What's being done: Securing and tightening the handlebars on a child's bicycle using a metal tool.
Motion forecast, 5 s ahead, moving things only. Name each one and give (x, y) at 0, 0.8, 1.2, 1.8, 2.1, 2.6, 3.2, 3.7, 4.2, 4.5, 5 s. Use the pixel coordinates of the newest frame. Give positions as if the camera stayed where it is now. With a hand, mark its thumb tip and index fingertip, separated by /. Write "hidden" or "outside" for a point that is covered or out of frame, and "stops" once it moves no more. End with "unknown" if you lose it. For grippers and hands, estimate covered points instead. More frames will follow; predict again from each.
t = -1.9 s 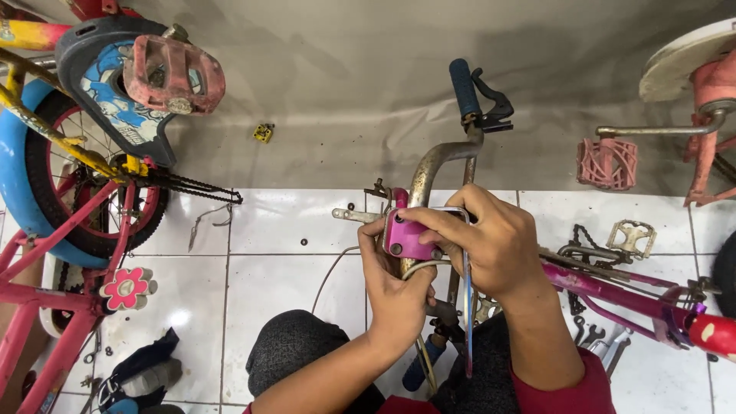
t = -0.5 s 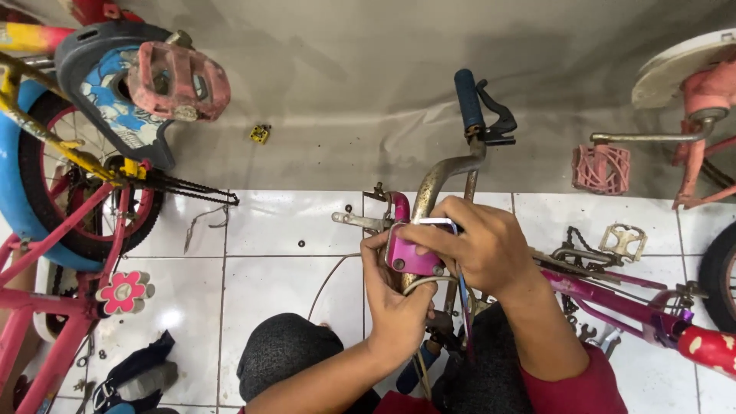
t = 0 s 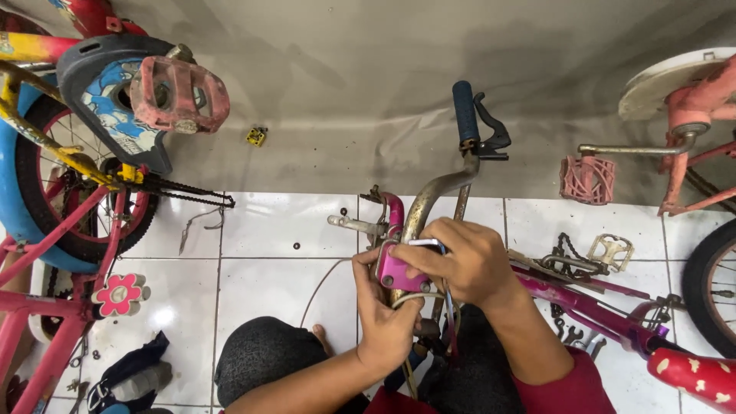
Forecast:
long metal hex key: (447, 293) (444, 298) (466, 336) (414, 371) (415, 368) (418, 367) (422, 374) (435, 371) (436, 352) stops
grey brake cable: (412, 297) (415, 281) (412, 277) (350, 315) (346, 318) (348, 319) (340, 320) (324, 319) (329, 335) (328, 348) (353, 347)
left hand: (416, 297)/(387, 251) (415, 301)/(380, 254) (416, 293)/(376, 253) (366, 281)/(380, 268) (367, 274)/(380, 279) (371, 277)/(382, 275) (356, 278)/(375, 248) (374, 284)/(378, 274) (372, 282)/(377, 283) (376, 284)/(380, 288) (382, 280)/(381, 271)
right hand: (401, 261)/(389, 246) (403, 252)/(392, 245) (444, 282)/(433, 271) (409, 287)/(405, 292) (410, 288)/(405, 295) (413, 283)/(406, 291) (413, 301)/(406, 297) (415, 299)/(406, 296) (406, 303)/(403, 292) (408, 312)/(408, 297) (407, 306)/(412, 293)

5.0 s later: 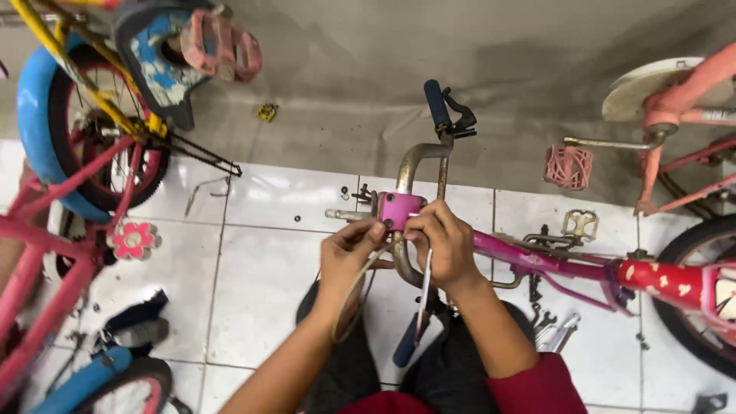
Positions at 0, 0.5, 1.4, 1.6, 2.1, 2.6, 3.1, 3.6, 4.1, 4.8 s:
long metal hex key: (427, 273) (418, 285) (394, 309) (382, 310) (340, 289) (332, 275) (353, 295) (392, 308) (401, 311) (422, 214)
magenta child's bicycle with blue-grip handlebars: (399, 210) (399, 216) (380, 215) (377, 213) (377, 216) (387, 217) (390, 222) (397, 219) (402, 220) (408, 220)
grey brake cable: (354, 285) (343, 277) (301, 281) (300, 281) (294, 281) (289, 284) (293, 310) (299, 346) stops
left hand: (384, 224)/(381, 223) (383, 234)/(384, 228) (382, 233)/(378, 204) (380, 231)/(379, 208) (381, 232)/(373, 197) (365, 227)/(372, 196) (326, 297)/(360, 296) (388, 265)/(399, 264) (399, 265)/(406, 258) (423, 226)/(432, 202)
right hand: (405, 233)/(408, 232) (404, 234)/(405, 240) (382, 230)/(386, 222) (376, 230)/(378, 218) (380, 229)/(386, 222) (377, 229)/(378, 226) (377, 229)/(378, 226) (389, 237)/(385, 225) (418, 226)/(422, 207) (419, 234)/(414, 219)

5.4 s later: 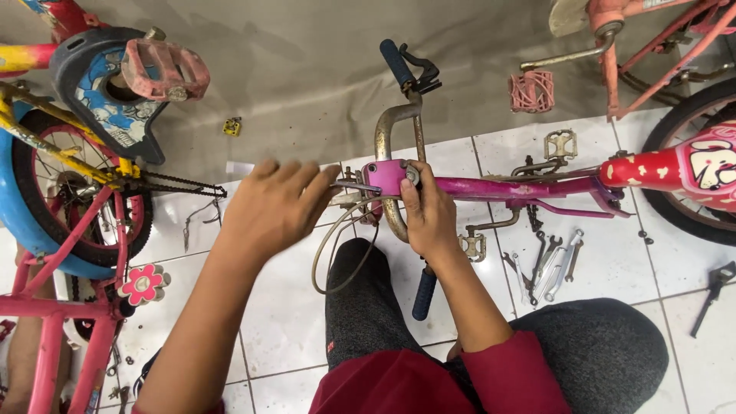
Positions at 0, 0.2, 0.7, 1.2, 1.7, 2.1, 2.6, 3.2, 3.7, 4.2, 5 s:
long metal hex key: (322, 182) (344, 227) (378, 263) (370, 268) (368, 268) (381, 265) (388, 262) (385, 264) (381, 266) (237, 196) (380, 322)
grey brake cable: (316, 265) (316, 265) (316, 265) (411, 305) (381, 332) (387, 257) (382, 246) (356, 238) stops
left hand: (341, 192)/(330, 175) (320, 242)/(348, 195) (383, 269)/(391, 216) (376, 252)/(387, 199) (377, 244)/(389, 199) (387, 245)/(400, 202) (392, 244)/(383, 178) (395, 211)/(388, 187) (388, 200)/(390, 188) (269, 234)/(272, 221) (442, 285)/(428, 267)
right hand: (405, 182)/(402, 167) (405, 179)/(403, 166) (404, 176)/(403, 163) (464, 221)/(444, 250) (409, 273)/(400, 272) (486, 218)/(462, 214) (435, 224)/(427, 237) (404, 185)/(411, 154) (391, 186)/(393, 158) (389, 183)/(392, 157) (456, 164)/(449, 154)

